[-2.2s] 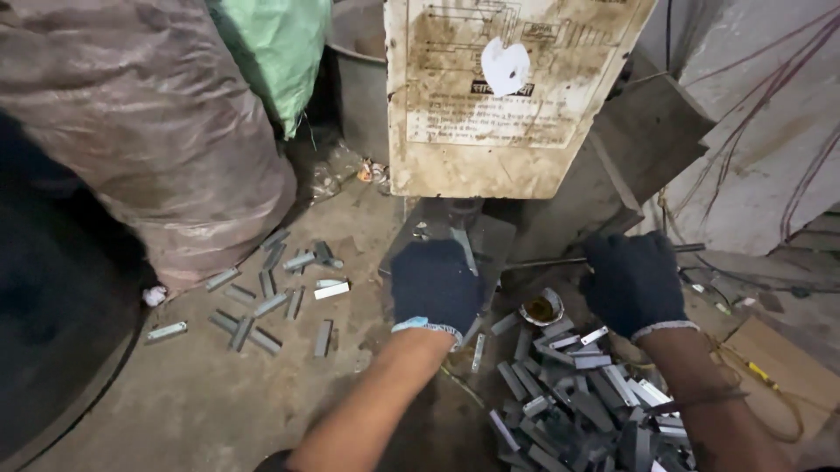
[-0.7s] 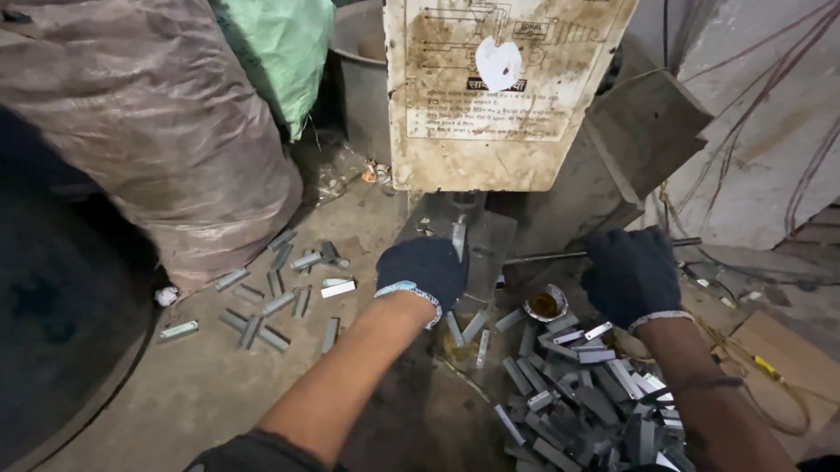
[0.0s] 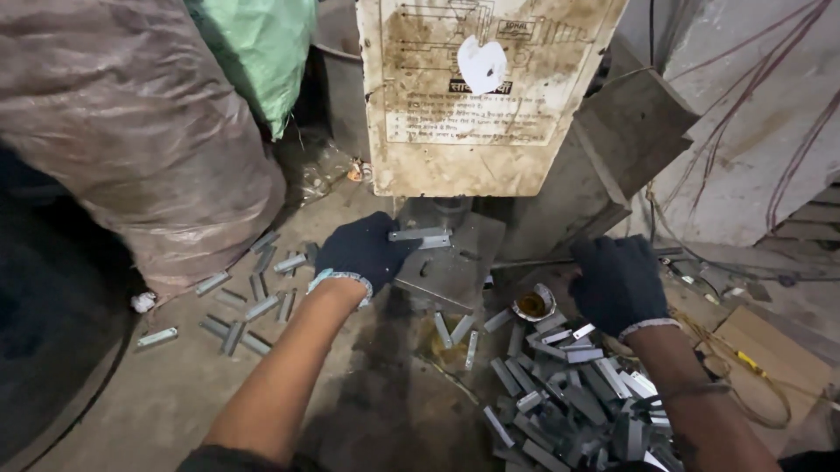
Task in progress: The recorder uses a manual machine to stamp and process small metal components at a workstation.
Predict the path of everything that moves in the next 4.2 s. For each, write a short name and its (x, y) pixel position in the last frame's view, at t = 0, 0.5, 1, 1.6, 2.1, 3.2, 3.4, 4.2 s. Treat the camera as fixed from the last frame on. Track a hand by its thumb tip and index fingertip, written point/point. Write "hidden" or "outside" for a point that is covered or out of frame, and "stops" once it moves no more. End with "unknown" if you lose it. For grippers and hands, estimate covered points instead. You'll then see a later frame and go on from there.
long metal lever rod: (591, 260) (585, 259) (586, 255) (561, 276) (544, 288) (591, 251) stops
small metal channel piece: (421, 237) (329, 256) (430, 244) (432, 232) (434, 230) (452, 241) (451, 244) (444, 240)
left hand: (412, 246)/(395, 233) (334, 231)/(347, 232) (434, 251)/(422, 238) (426, 237)/(424, 213) (416, 227)/(430, 210) (458, 256)/(451, 252) (444, 254)/(438, 251) (446, 253)/(438, 255)
right hand: (576, 285)/(580, 267) (573, 281)/(578, 265) (581, 270)/(580, 261) (545, 302)/(554, 274) (532, 311)/(542, 290) (583, 270)/(580, 254) stops

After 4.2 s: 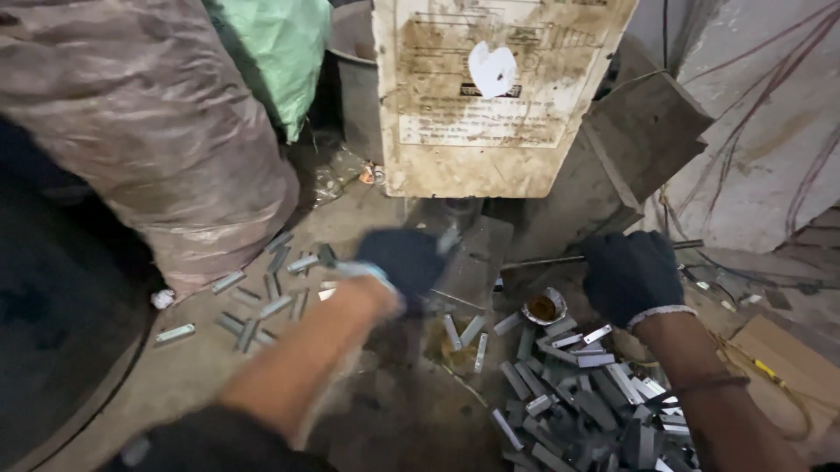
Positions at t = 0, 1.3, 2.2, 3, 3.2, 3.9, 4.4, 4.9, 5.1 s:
long metal lever rod: (598, 256) (592, 257) (590, 265) (592, 260) (598, 249) (590, 269) (582, 278) (553, 288) (547, 291)
small metal channel piece: (448, 241) (432, 234) (439, 244) (420, 246) (394, 228) (445, 245) (442, 245) stops
left hand: (450, 255)/(442, 257) (430, 245)/(418, 240) (429, 263)/(417, 260) (413, 266)/(411, 242) (397, 257)/(390, 227) (437, 260)/(438, 239) (435, 259)/(430, 240) (428, 249)/(423, 225) (429, 257)/(421, 232)
right hand: (592, 277)/(585, 261) (587, 281)/(582, 260) (582, 285)/(577, 265) (581, 283)/(585, 261) (583, 269)/(587, 255) (574, 283)/(574, 272) (579, 305)/(574, 283) (547, 319)/(551, 293) (540, 318)/(546, 302)

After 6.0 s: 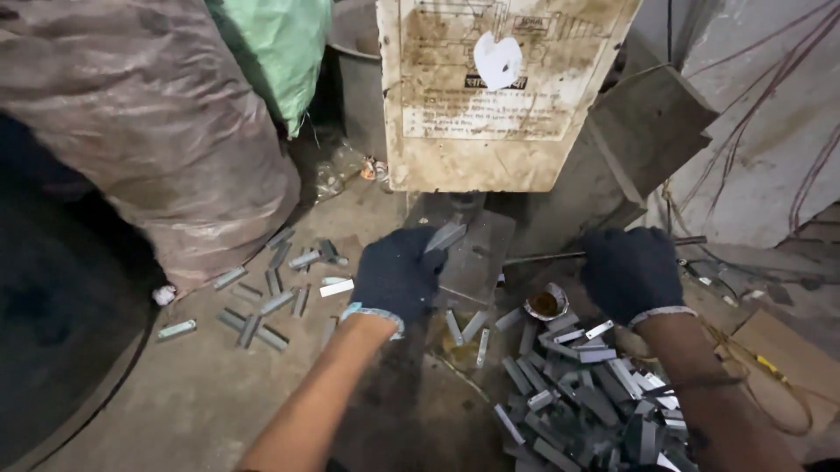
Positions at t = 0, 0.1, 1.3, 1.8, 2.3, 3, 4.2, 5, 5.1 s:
long metal lever rod: (601, 252) (602, 253) (588, 268) (575, 278) (542, 290) (606, 249) stops
small metal channel piece: (445, 237) (447, 237) (448, 243) (434, 238) (436, 233) (435, 233) hidden (286, 269) (286, 269)
left hand: (441, 258)/(441, 235) (440, 256)/(439, 235) (447, 251)/(438, 236) (428, 248)/(422, 225) (435, 238)/(423, 217) (433, 246)/(427, 218) (331, 235)/(297, 215) (394, 227)/(398, 225) (394, 228)/(398, 226)
right hand: (586, 271)/(588, 259) (586, 271)/(588, 259) (584, 279)/(583, 271) (573, 291)/(573, 284) (533, 307)/(547, 299) (597, 272)/(597, 257) (484, 411)/(486, 398) (464, 373)/(459, 363) (461, 376)/(457, 363)

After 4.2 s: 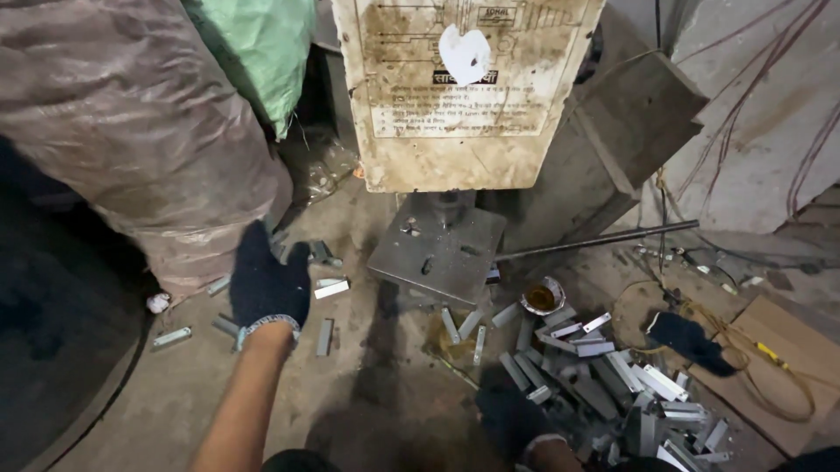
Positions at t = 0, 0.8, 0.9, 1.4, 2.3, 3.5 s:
thin oiling stick: (455, 371) hidden hidden hidden (474, 252) (459, 252)
left hand: (312, 239)/(278, 219) (378, 227)/(383, 226) (379, 229)/(383, 226) (380, 228)/(385, 228) stops
right hand: (480, 410)/(483, 396) (460, 371)/(455, 362) (457, 374)/(453, 361) (463, 362)/(457, 368) (487, 283)/(482, 271) (470, 283)/(464, 270)

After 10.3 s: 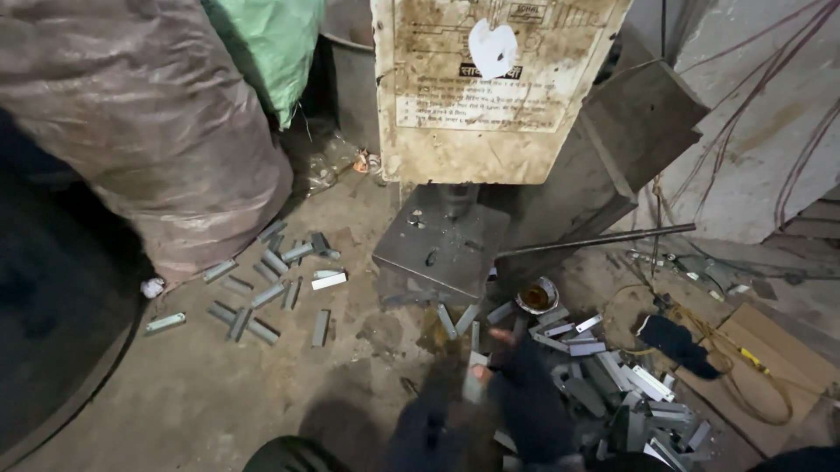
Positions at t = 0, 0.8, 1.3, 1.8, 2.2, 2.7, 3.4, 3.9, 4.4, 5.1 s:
long metal lever rod: (596, 240) (596, 240) (596, 240) (596, 240) (596, 240) (582, 253) (581, 261) (570, 273) (555, 280) (586, 249)
small metal channel piece: (475, 378) (428, 240) (443, 227) (434, 234) (435, 236) (431, 243) (427, 240) (425, 234) (427, 230) (418, 231)
left hand: (466, 468)/(451, 432) (422, 254)/(419, 236) (431, 235)/(427, 220) (427, 244)/(425, 228) (429, 252)/(423, 227) (419, 256)/(416, 234) (416, 254)/(420, 235) (413, 245)/(413, 225) (415, 240)/(410, 223) (407, 240)/(411, 218)
right hand: (479, 402)/(481, 387) (523, 315)/(529, 283) (645, 399)/(644, 378) (684, 443)/(678, 415) (665, 445)/(656, 418) (586, 269)/(578, 246) (575, 272)/(581, 258) (562, 284)/(572, 274) (542, 300)/(560, 282) (583, 263)/(584, 253)

